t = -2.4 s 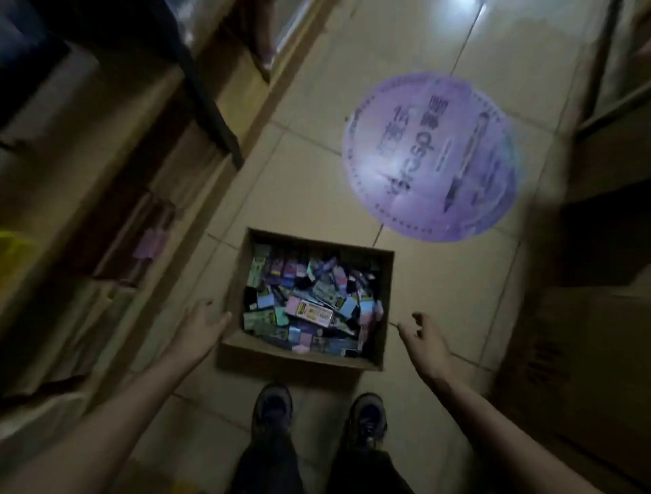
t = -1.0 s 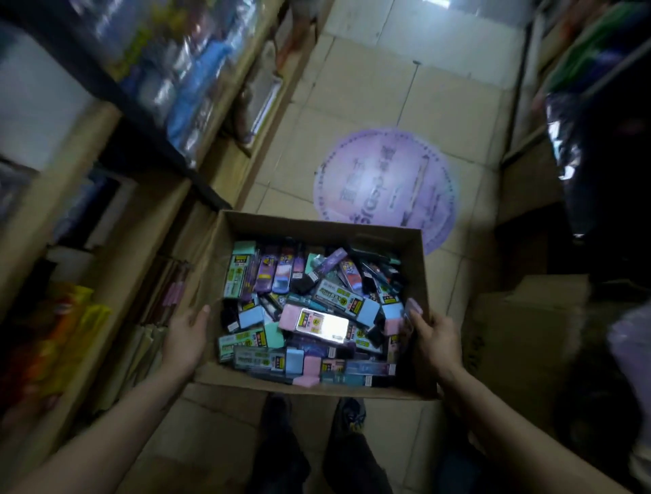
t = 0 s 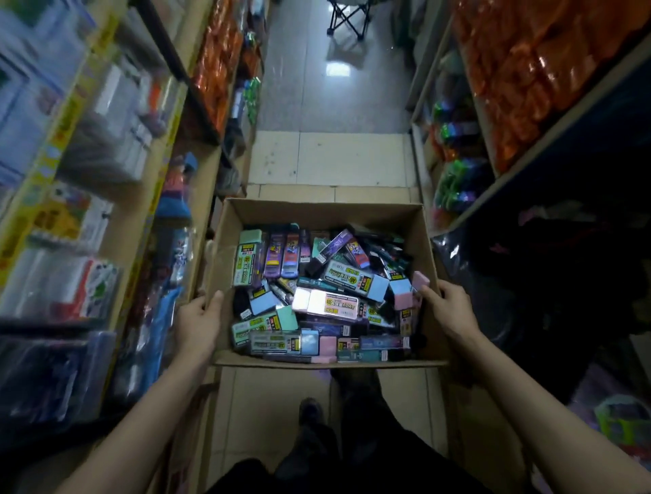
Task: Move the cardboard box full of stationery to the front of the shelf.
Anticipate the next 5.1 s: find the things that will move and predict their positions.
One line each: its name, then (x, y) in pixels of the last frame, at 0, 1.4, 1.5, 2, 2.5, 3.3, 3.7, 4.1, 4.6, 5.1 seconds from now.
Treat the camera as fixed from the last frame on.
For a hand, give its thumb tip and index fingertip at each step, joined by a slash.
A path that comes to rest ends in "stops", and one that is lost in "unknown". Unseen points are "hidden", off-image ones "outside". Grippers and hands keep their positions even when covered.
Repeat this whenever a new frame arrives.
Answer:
cardboard box of stationery: (325, 287) outside outside outside outside outside outside outside outside (301, 2)
left hand: (218, 292)/(221, 315) outside outside outside outside outside outside outside outside (300, 12)/(304, 19)
right hand: (417, 282)/(419, 297) outside outside outside outside outside outside outside outside outside

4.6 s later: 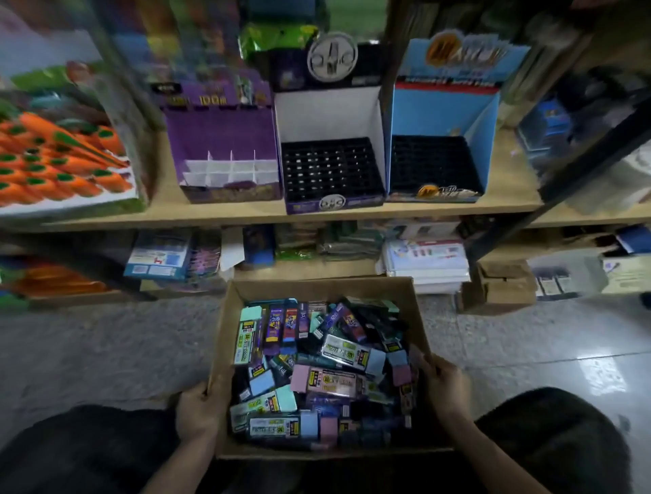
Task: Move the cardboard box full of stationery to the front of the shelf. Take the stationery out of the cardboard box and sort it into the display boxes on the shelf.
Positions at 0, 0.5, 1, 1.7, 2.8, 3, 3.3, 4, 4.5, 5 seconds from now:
cardboard box of stationery: (325, 369) (320, 394) (325, 405) (315, 383) stops
wide lead case with light blue cap: (353, 354) (353, 354) (353, 354) (353, 354) (342, 372) (350, 382) (345, 371) (319, 343) (309, 302) (324, 255)
wide lead case with pink cap: (324, 382) (324, 382) (324, 382) (324, 382) (322, 393) (316, 402) (311, 391) (291, 355) (278, 335) (293, 293)
blue lead case with red cartoon label: hidden hidden hidden hidden hidden hidden (333, 336) (295, 297) (278, 238) (286, 202)
slim purple lead tube with black cap: hidden hidden hidden hidden hidden hidden (335, 384) (303, 347) (286, 300) (291, 253)
left hand: (229, 369)/(227, 397) (232, 380)/(230, 394) (244, 392)/(245, 405) (282, 369)/(274, 366) (320, 377)/(319, 373) (316, 379)/(316, 376) (311, 358)/(315, 354) (309, 314)/(320, 309) (293, 280)/(301, 256) (301, 226)/(311, 217)
right hand: (416, 351)/(413, 368) (394, 355)/(393, 368) (393, 371)/(394, 387) (360, 357)/(365, 342) (340, 372)/(347, 366) (349, 383)/(350, 381) (345, 370)/(343, 367) (320, 337)/(310, 332) (310, 292)/(304, 288) (326, 246)/(315, 244)

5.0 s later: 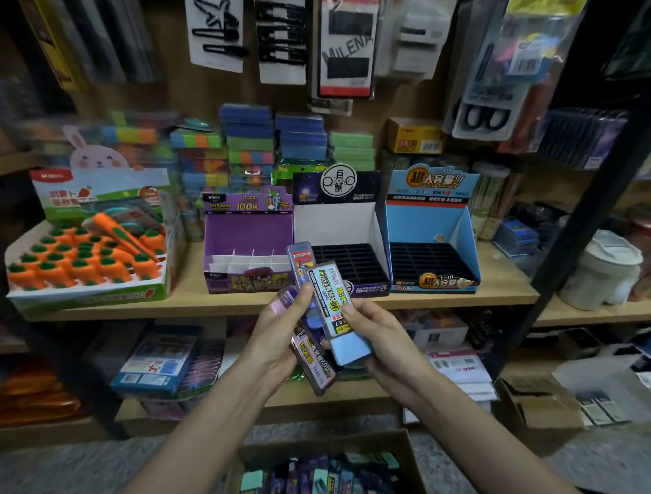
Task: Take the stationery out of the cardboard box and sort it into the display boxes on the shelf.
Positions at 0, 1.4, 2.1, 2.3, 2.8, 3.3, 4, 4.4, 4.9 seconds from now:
wide lead case with light blue cap: (338, 313) (401, 221) stops
wide lead case with pink cap: (307, 351) (317, 329) (313, 328) (317, 326) (316, 328) (281, 331) (250, 330) (254, 319) (294, 329)
blue lead case with red cartoon label: (302, 268) (330, 273) (323, 271) (328, 271) (324, 270) (306, 253) (277, 232) (280, 242) (280, 242)
slim purple lead tube with black cap: (304, 320) (325, 310) (320, 309) (323, 308) (322, 309) (286, 311) (256, 312) (266, 299) (322, 268)
left hand: (315, 288)/(324, 287) (331, 274)/(327, 278) (325, 272)/(323, 275) (329, 272)/(325, 277) (327, 271)/(323, 275) (289, 274)/(289, 278) (247, 284)/(249, 276) (254, 273)/(258, 266) (306, 279)/(309, 274)
right hand: (339, 308)/(328, 310) (403, 219)/(403, 211) (403, 218)/(402, 210) (403, 221)/(410, 207) (334, 293)/(341, 292) (330, 259)/(326, 254) (281, 229)/(272, 223) (270, 284)/(272, 299) (347, 263)/(349, 255)

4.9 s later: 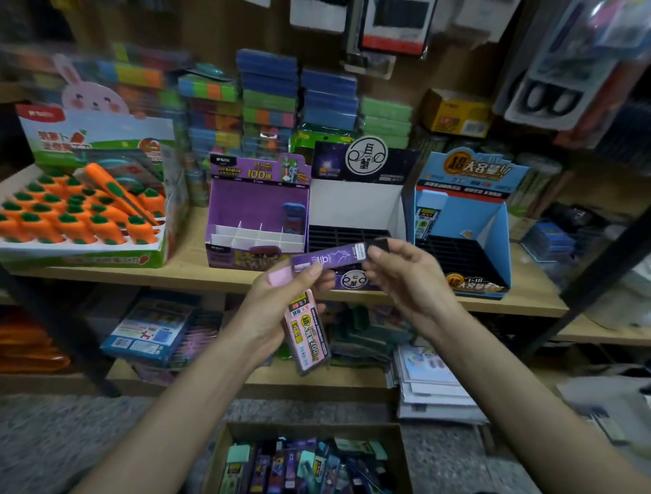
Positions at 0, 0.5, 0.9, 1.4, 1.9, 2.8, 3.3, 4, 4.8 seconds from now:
wide lead case with pink cap: (300, 322) (262, 304) (254, 301) (267, 299) (356, 291) (452, 217) (448, 221) stops
slim purple lead tube with black cap: (339, 256) (330, 199) (318, 204) stops
left hand: (320, 269)/(323, 262) (276, 265)/(268, 262) (260, 263)/(254, 255) (278, 266)/(275, 257) (356, 264)/(357, 258) (355, 295)/(362, 263) (344, 318)/(357, 315) outside (287, 470)/(262, 456)
right hand: (368, 254)/(370, 244) (332, 184)/(334, 172) (318, 192)/(322, 176) (336, 189)/(331, 178) (367, 270)/(371, 268) (468, 207)/(465, 205) (457, 253)/(453, 244) outside outside

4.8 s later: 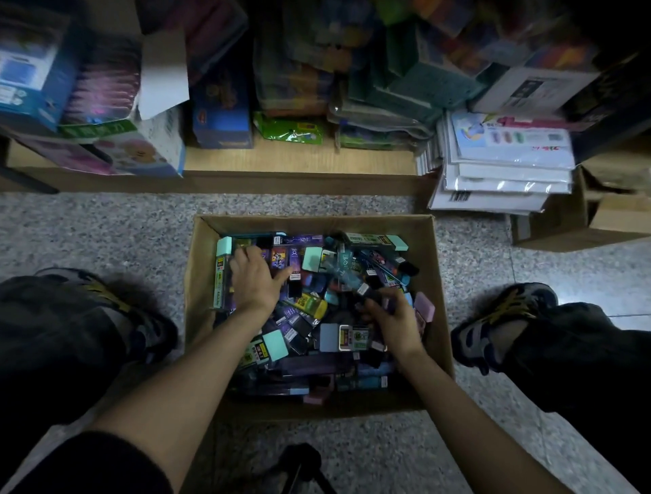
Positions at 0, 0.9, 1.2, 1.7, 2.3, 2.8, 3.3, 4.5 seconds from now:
slim purple lead tube with black cap: hidden (396, 294) (394, 292) (406, 278) (644, 6) outside hidden outside
slim teal lead tube with black cap: hidden (356, 289) (347, 293) (359, 272) outside hidden hidden hidden
slim pink-violet lead tube with black cap: hidden hidden (301, 296) (315, 287) outside hidden hidden hidden
blue lead case with red cartoon label: (279, 262) (289, 265) (295, 266) (313, 237) hidden hidden hidden hidden
purple lead case with cartoon label: hidden hidden hidden (282, 310) (350, 84) outside outside outside
left hand: (289, 264)/(258, 252) (311, 281)/(285, 278) (313, 288)/(307, 282) (341, 285)/(328, 253) outside unknown
right hand: (368, 303)/(372, 296) (378, 287)/(377, 282) (377, 282)/(372, 277) (376, 231)/(384, 251) unknown

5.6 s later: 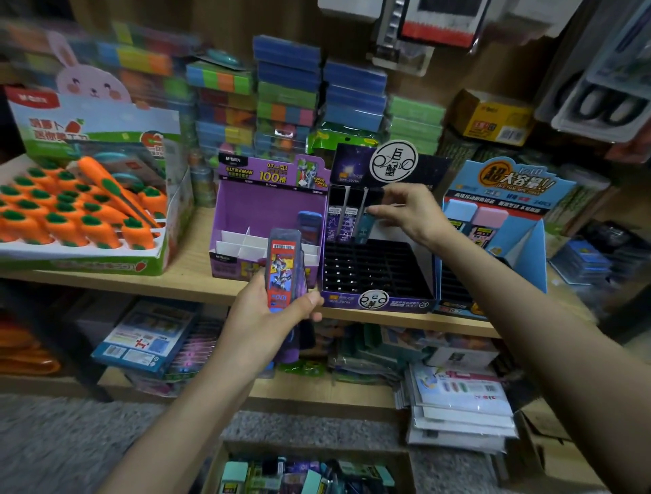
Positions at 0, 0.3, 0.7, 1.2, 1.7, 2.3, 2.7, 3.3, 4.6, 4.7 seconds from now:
slim pink-violet lead tube with black cap: (303, 290) (315, 282) (331, 292) (345, 274) (364, 324) (386, 218) (383, 219) (396, 222) hidden hidden
blue lead case with red cartoon label: (282, 276) (291, 279) (305, 284) (256, 270) (293, 266) (283, 272) (292, 276) (344, 300) (311, 201) (310, 209)
purple lead case with cartoon label: (288, 344) (291, 350) (303, 359) (284, 312) (301, 323) (290, 325) (295, 332) (326, 319) (241, 263) (238, 260)
left hand: (316, 292)/(303, 279) (331, 306)/(322, 288) (345, 309)/(334, 282) (299, 273)/(287, 269) (331, 286)/(320, 272) (311, 280)/(312, 275) (320, 284)/(320, 278) (350, 328)/(325, 313) (235, 249)/(235, 238) (232, 245)/(233, 234)
right hand: (369, 209)/(385, 211) (366, 215)/(379, 226) (334, 261)/(330, 264) (367, 279)/(381, 274) (345, 302)/(340, 293) (390, 211)/(396, 204) (387, 218)/(388, 218) (358, 284)/(362, 279) (320, 190)/(328, 179) (317, 197)/(324, 183)

